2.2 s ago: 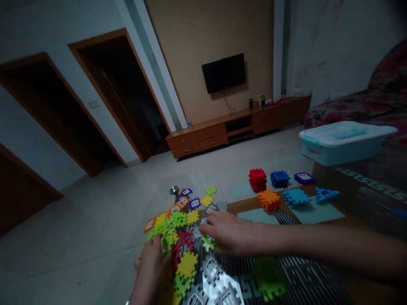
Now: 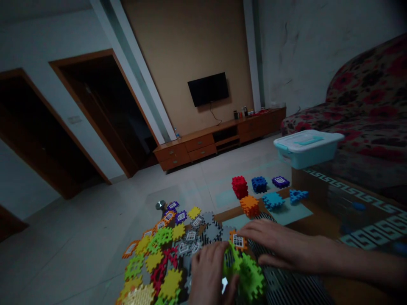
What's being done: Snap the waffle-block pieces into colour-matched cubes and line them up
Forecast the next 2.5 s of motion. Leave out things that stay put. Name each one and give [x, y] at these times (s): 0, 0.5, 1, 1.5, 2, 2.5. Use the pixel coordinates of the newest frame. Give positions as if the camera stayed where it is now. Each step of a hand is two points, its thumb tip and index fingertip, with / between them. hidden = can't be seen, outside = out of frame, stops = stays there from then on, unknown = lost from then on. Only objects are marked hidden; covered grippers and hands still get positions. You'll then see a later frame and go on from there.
stack of lime green waffle pieces: [248, 274] [255, 274] [255, 275] [227, 199] [223, 198] [223, 198]
left hand: [229, 278]/[230, 246] [241, 280]/[245, 248] [240, 272]/[248, 249] [230, 203]/[228, 191] [218, 209]/[213, 184] [131, 266]/[137, 249]
right hand: [264, 265]/[236, 239] [240, 238]/[232, 229] [233, 226]/[219, 216] [262, 206]/[249, 200] [250, 218]/[236, 211] [183, 250]/[173, 244]

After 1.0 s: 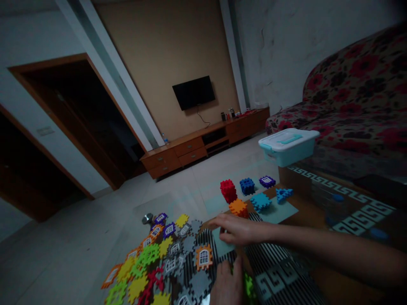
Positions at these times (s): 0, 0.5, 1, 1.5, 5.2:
stack of lime green waffle pieces: [248, 286] [217, 205] [213, 204] stops
left hand: [232, 285]/[240, 258] [220, 210]/[218, 197] [207, 219]/[201, 191] [110, 301]/[118, 278] unknown
right hand: [222, 236]/[207, 227] [248, 213]/[236, 207] [237, 226]/[223, 221] [171, 271]/[159, 265] outside

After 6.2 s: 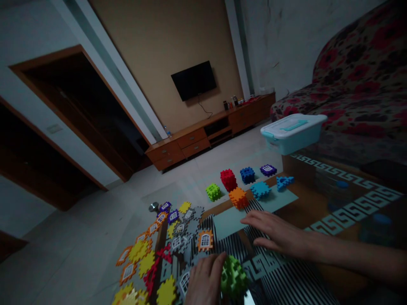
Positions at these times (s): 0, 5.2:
stack of lime green window pieces: [233, 276] [222, 210]
right hand: [260, 242]/[242, 226] outside/[214, 291]

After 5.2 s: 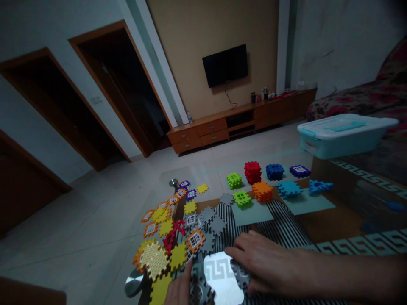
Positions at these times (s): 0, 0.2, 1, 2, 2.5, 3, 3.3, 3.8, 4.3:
stack of grey window pieces: [239, 271] hidden hidden [238, 256] [239, 261] [242, 265] [245, 264] [247, 265] [239, 256]
right hand: [251, 293]/[232, 264] [247, 262]/[230, 233] [202, 225]/[199, 219] [200, 225]/[199, 219] [241, 255]/[233, 245] [239, 223]/[231, 222] [242, 233]/[229, 231] [231, 231]/[223, 216] [195, 235]/[196, 221]

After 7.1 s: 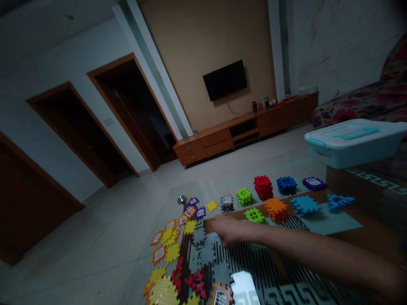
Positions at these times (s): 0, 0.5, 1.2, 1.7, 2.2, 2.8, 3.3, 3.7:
stack of plain grey waffle pieces: [213, 240] [216, 275] hidden hidden [230, 260] [219, 258] [232, 229] [234, 228]
right hand: [224, 251]/[218, 237] [230, 303]/[216, 274] [236, 271]/[233, 267] [231, 259]/[232, 259] [238, 280]/[230, 256] [225, 269]/[213, 244] [234, 220]/[229, 204] [241, 230]/[230, 218]

